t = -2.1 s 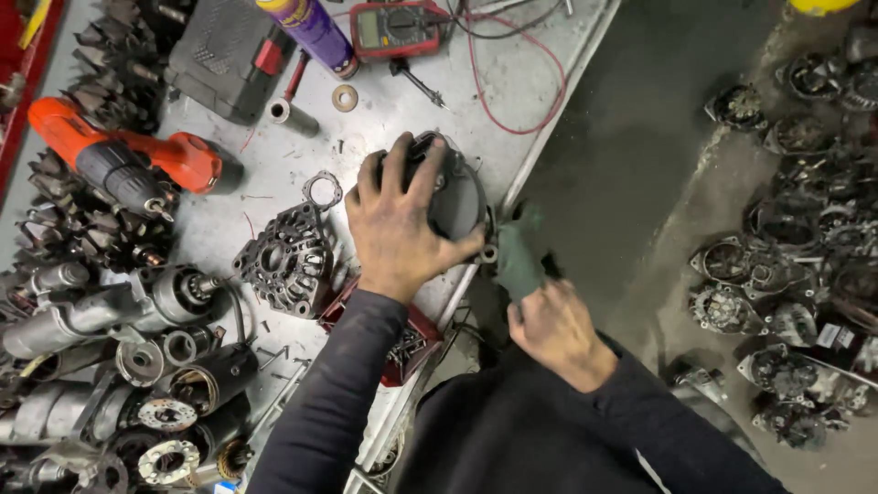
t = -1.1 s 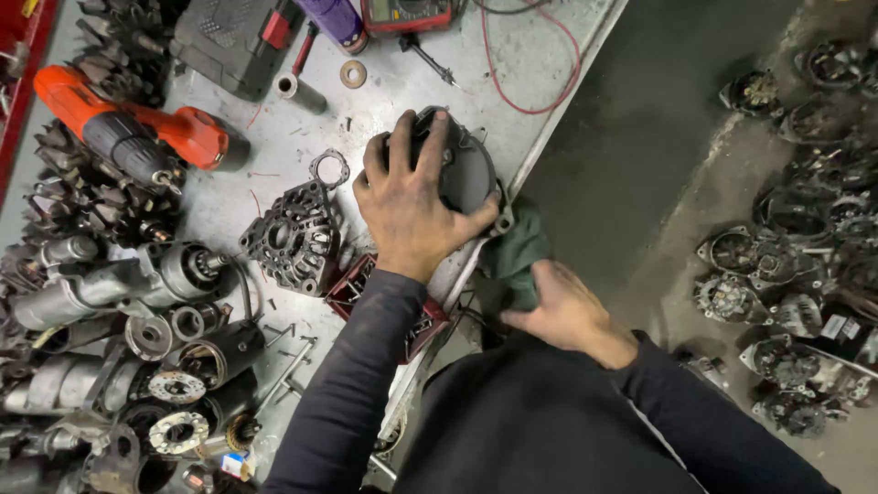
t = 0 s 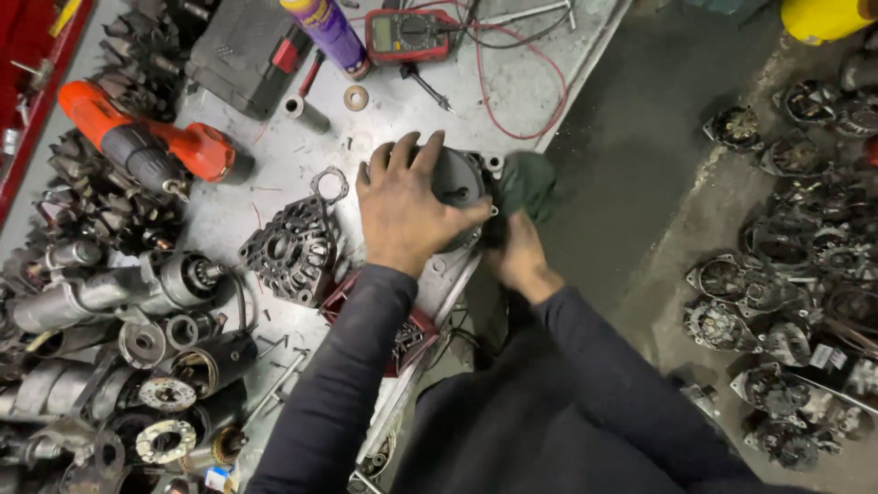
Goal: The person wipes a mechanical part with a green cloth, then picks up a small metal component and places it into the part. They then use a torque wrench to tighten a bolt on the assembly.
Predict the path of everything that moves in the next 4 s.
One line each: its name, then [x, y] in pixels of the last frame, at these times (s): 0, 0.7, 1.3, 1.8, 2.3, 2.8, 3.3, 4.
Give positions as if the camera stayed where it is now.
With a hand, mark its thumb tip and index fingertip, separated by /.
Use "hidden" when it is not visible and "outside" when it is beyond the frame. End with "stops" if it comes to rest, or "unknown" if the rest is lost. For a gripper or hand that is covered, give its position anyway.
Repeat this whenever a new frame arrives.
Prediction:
green cloth: [525, 188] [512, 279] [505, 169] [493, 199] [506, 181] [512, 176] [512, 187] [516, 178]
alternator with black cover: [446, 196] [440, 179] [447, 181] [455, 180] stops
left hand: [490, 212]/[440, 135] [473, 188]/[418, 128] [464, 201]/[443, 129] [475, 199]/[452, 129] [481, 187]/[444, 129] [485, 180]/[435, 125] [485, 176]/[430, 123] [493, 184]/[432, 131]
right hand: [492, 246]/[499, 212] [516, 298]/[520, 270] [488, 200]/[486, 185] [496, 184]/[493, 168] [485, 216]/[489, 181] [493, 218]/[505, 171] [491, 225]/[513, 180] [498, 227]/[506, 176]

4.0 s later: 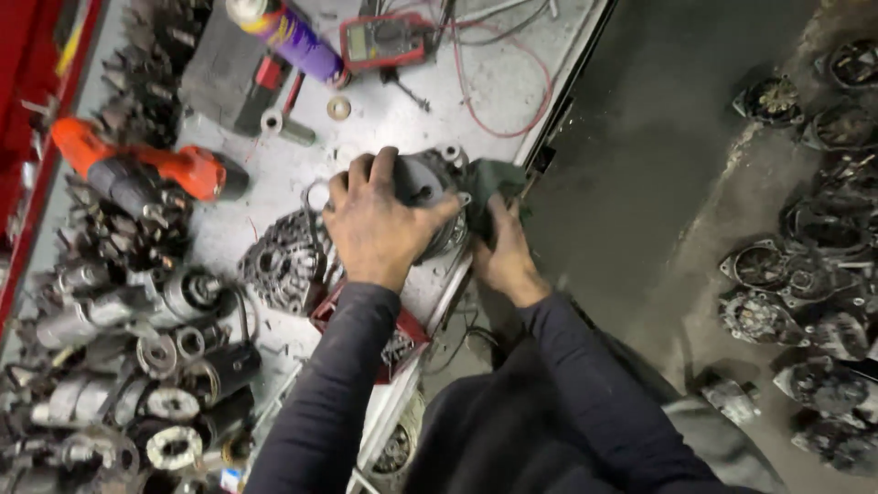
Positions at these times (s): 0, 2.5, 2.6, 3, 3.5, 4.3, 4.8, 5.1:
green cloth: [492, 188] outside stops
alternator with black cover: [418, 200] [386, 219] stops
small metal nut: hidden hidden hidden hidden [343, 356] [394, 228] [341, 231] [342, 228]
left hand: [453, 206]/[389, 155] [366, 336]/[364, 340] [354, 342]/[351, 340] [306, 407]/[290, 388] [330, 384]/[303, 358] [409, 251]/[412, 238] [361, 323]/[356, 314] [358, 348]/[351, 337]

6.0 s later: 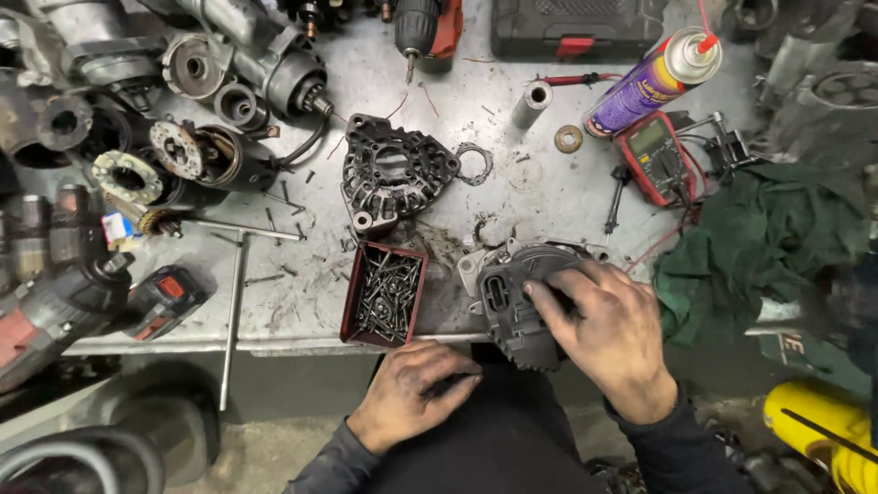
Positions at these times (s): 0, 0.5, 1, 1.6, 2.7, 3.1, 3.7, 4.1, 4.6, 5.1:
small metal nut: [537, 288] [538, 286] [528, 285] [510, 288] [517, 286] [519, 288] [514, 293] [517, 294] [521, 295] hidden
left hand: [473, 384]/[472, 371] [491, 383]/[487, 371] [477, 388]/[475, 374] [396, 358]/[389, 345] [359, 321]/[357, 316] [368, 319]/[361, 321] [373, 314]/[369, 312] [376, 316]/[367, 309] [373, 312]/[367, 310] [376, 315]/[367, 301]
right hand: [534, 288]/[556, 283] [543, 297]/[547, 275] [533, 298]/[543, 284] [516, 303]/[531, 284] [521, 296]/[542, 286] [523, 299]/[542, 287] [518, 302]/[538, 285] [512, 294]/[535, 285] [551, 306]/[552, 285] [528, 299]/[539, 280]

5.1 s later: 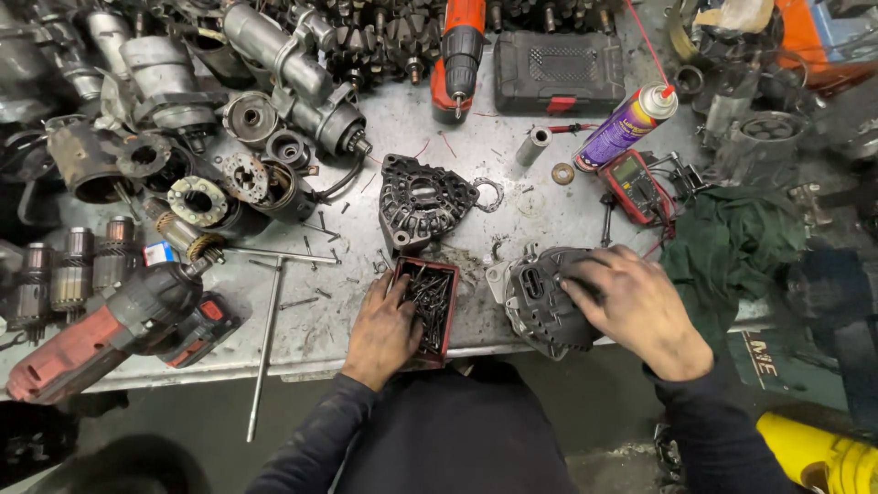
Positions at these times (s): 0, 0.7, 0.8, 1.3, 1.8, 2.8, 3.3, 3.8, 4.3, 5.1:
small metal nut: hidden hidden hidden [564, 284] [479, 362] hidden hidden hidden [444, 341] [435, 346]
left hand: [417, 325]/[406, 314] [361, 319]/[355, 308] [362, 321]/[356, 310] [341, 351]/[335, 346] [431, 390]/[423, 365] [421, 304]/[418, 265] [438, 326]/[431, 321] [433, 329]/[430, 322] [434, 334]/[463, 329] [390, 339]/[384, 325]
right hand: [566, 286]/[572, 271] [560, 293]/[566, 272] [561, 296]/[561, 276] [571, 296]/[572, 270] [494, 353]/[479, 337] [459, 377]/[467, 352] [454, 378]/[464, 353] [456, 372]/[462, 344] [450, 358]/[448, 334] [431, 354]/[438, 325]

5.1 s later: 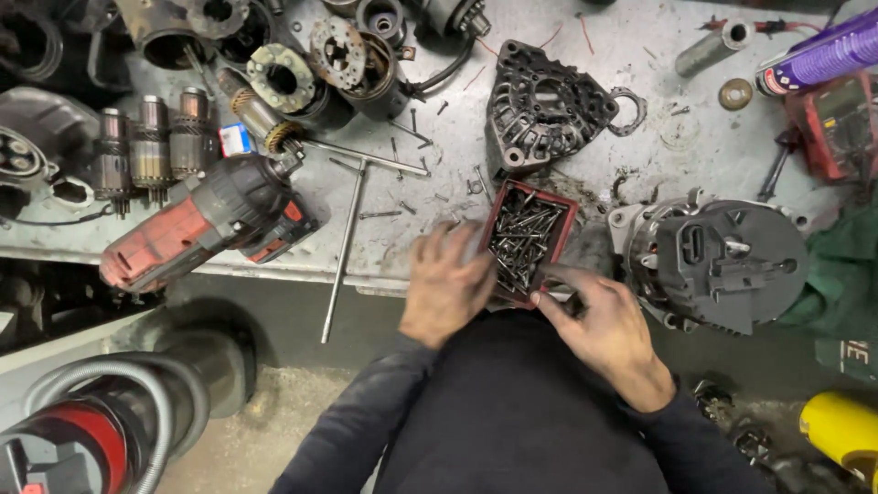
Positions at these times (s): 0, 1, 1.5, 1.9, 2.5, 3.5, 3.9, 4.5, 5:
small metal nut: [540, 290] [552, 297] [599, 325] [638, 345] [679, 385] [795, 272] hidden hidden hidden
left hand: [488, 272]/[483, 256] [500, 259]/[497, 253] [590, 333]/[586, 299] [641, 369]/[630, 352] [676, 383]/[679, 322] [639, 318]/[634, 305] [566, 269]/[562, 256] [448, 225]/[443, 218] [479, 254]/[474, 240]
right hand: [538, 298]/[547, 268] [552, 315]/[558, 289] [593, 332]/[596, 316] [631, 359]/[635, 341] [665, 386]/[672, 370] [798, 287]/[826, 266] [782, 276]/[803, 262] [773, 274]/[782, 265] [761, 280]/[767, 273]

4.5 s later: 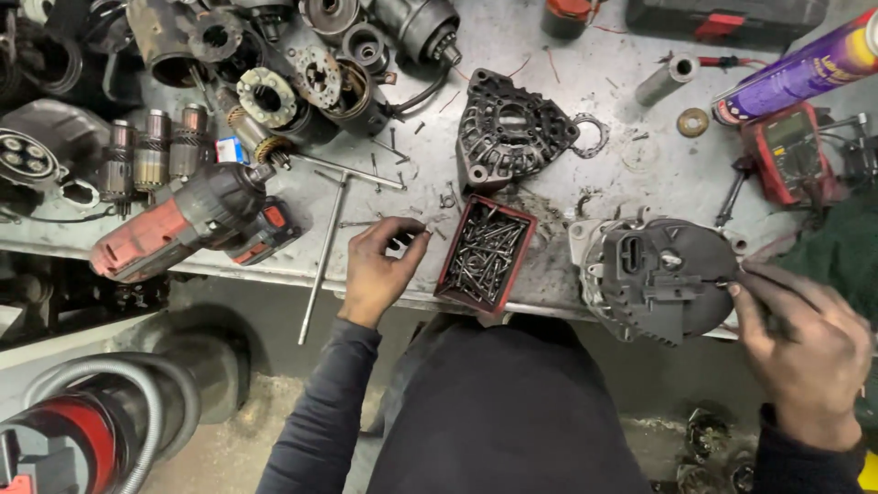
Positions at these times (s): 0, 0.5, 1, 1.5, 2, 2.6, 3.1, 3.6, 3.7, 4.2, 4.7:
alternator with black cover: [661, 277] [661, 277] [661, 277] [661, 277] [661, 277] [661, 277] [661, 277] [635, 264] [632, 262] [644, 271] [637, 268]
small metal nut: hidden hidden hidden hidden hidden [675, 310] hidden hidden hidden [650, 248] hidden
left hand: [424, 234]/[419, 227] [454, 264]/[450, 250] [478, 259]/[482, 250] [485, 262]/[487, 258] [486, 260]/[480, 252] [654, 313]/[669, 292] [582, 225]/[578, 215] [609, 264]/[663, 200] [608, 267]/[663, 202] [616, 281]/[659, 208] [615, 288]/[661, 205]
right hand: [736, 291]/[745, 282] [723, 297]/[729, 290] [695, 312]/[722, 291] [693, 317]/[720, 293] [692, 327]/[727, 295] [669, 318]/[671, 301] [652, 258]/[668, 243] [629, 239]/[664, 229] [632, 243]/[661, 234] [637, 260]/[668, 241] [643, 287]/[674, 253]

